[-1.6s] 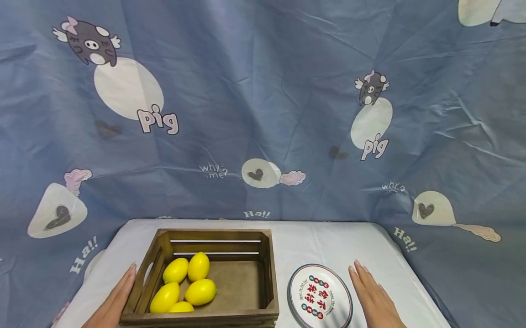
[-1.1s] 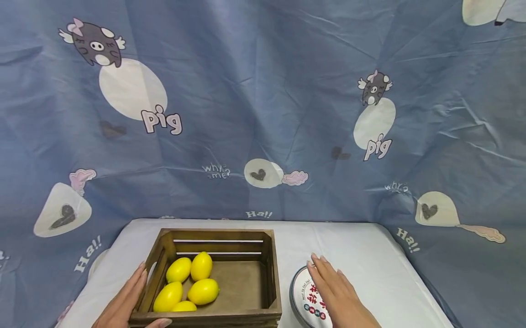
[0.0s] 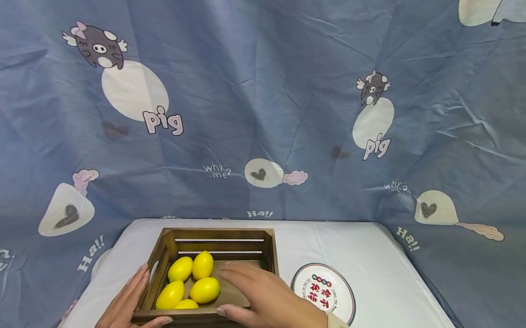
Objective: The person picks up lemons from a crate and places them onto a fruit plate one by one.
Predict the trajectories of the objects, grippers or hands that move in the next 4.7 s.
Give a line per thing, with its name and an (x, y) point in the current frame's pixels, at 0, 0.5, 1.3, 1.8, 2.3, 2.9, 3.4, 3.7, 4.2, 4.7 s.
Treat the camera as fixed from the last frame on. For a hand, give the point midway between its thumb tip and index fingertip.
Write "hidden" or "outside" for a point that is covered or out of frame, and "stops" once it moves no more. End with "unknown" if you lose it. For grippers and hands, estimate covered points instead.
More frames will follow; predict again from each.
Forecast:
right hand: (212, 290) (204, 285) (185, 279) (180, 277) (184, 289) (203, 293) (206, 295) (208, 295) (211, 289) (195, 291)

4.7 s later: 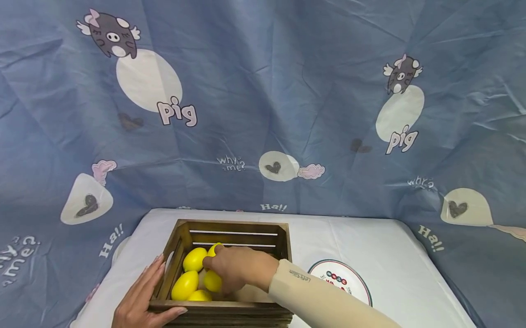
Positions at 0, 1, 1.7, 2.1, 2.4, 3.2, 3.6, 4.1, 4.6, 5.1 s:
yellow lemon: (215, 281) (236, 273) (251, 291) (264, 295) (275, 301) (308, 300) (322, 304) (340, 303) (350, 309) (354, 311)
right hand: (209, 284) (228, 273) (241, 292) (252, 299) (263, 302) (298, 302) (313, 302) (330, 303) (341, 310) (344, 311)

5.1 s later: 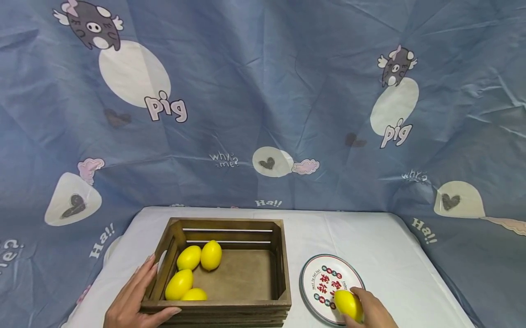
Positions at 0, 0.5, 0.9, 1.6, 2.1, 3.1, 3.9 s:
right hand: (339, 305) (337, 305) (336, 306) (334, 300) (320, 283) (276, 262) (229, 248)

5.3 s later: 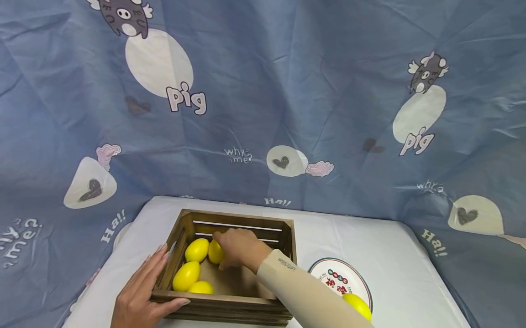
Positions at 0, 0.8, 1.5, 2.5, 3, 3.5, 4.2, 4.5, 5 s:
yellow lemon: (216, 251) (215, 257) (217, 260) (216, 263) (221, 263) (231, 263) (273, 260) (293, 270) (328, 287)
right hand: (214, 255) (213, 258) (215, 257) (215, 263) (216, 264) (223, 263) (266, 260) (286, 269) (319, 290)

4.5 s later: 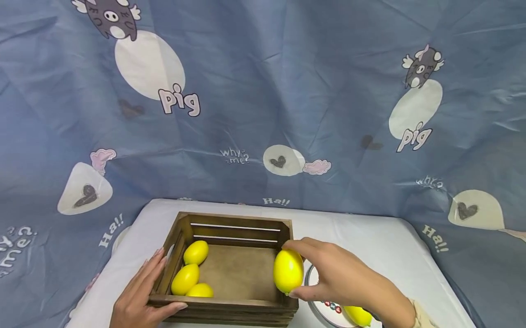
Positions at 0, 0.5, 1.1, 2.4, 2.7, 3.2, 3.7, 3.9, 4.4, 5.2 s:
yellow lemon: (288, 272) (326, 288) (336, 302) (335, 306) (334, 307) (333, 305) (326, 298) stops
right hand: (282, 270) (317, 291) (328, 305) (329, 307) (326, 308) (323, 303) (313, 281) (306, 269) (277, 254) (205, 268)

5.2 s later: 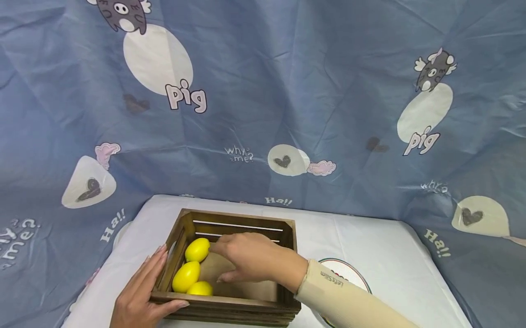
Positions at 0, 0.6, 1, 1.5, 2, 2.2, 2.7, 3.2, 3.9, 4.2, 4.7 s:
yellow lemon: (200, 289) (200, 289) (200, 289) (197, 289) (198, 290) (199, 290) (201, 290) (199, 288) (199, 280) (199, 275) (205, 277)
right hand: (209, 266) (192, 287) (195, 290) (193, 290) (197, 292) (197, 292) (200, 293) (200, 291) (197, 281) (195, 275) (201, 277)

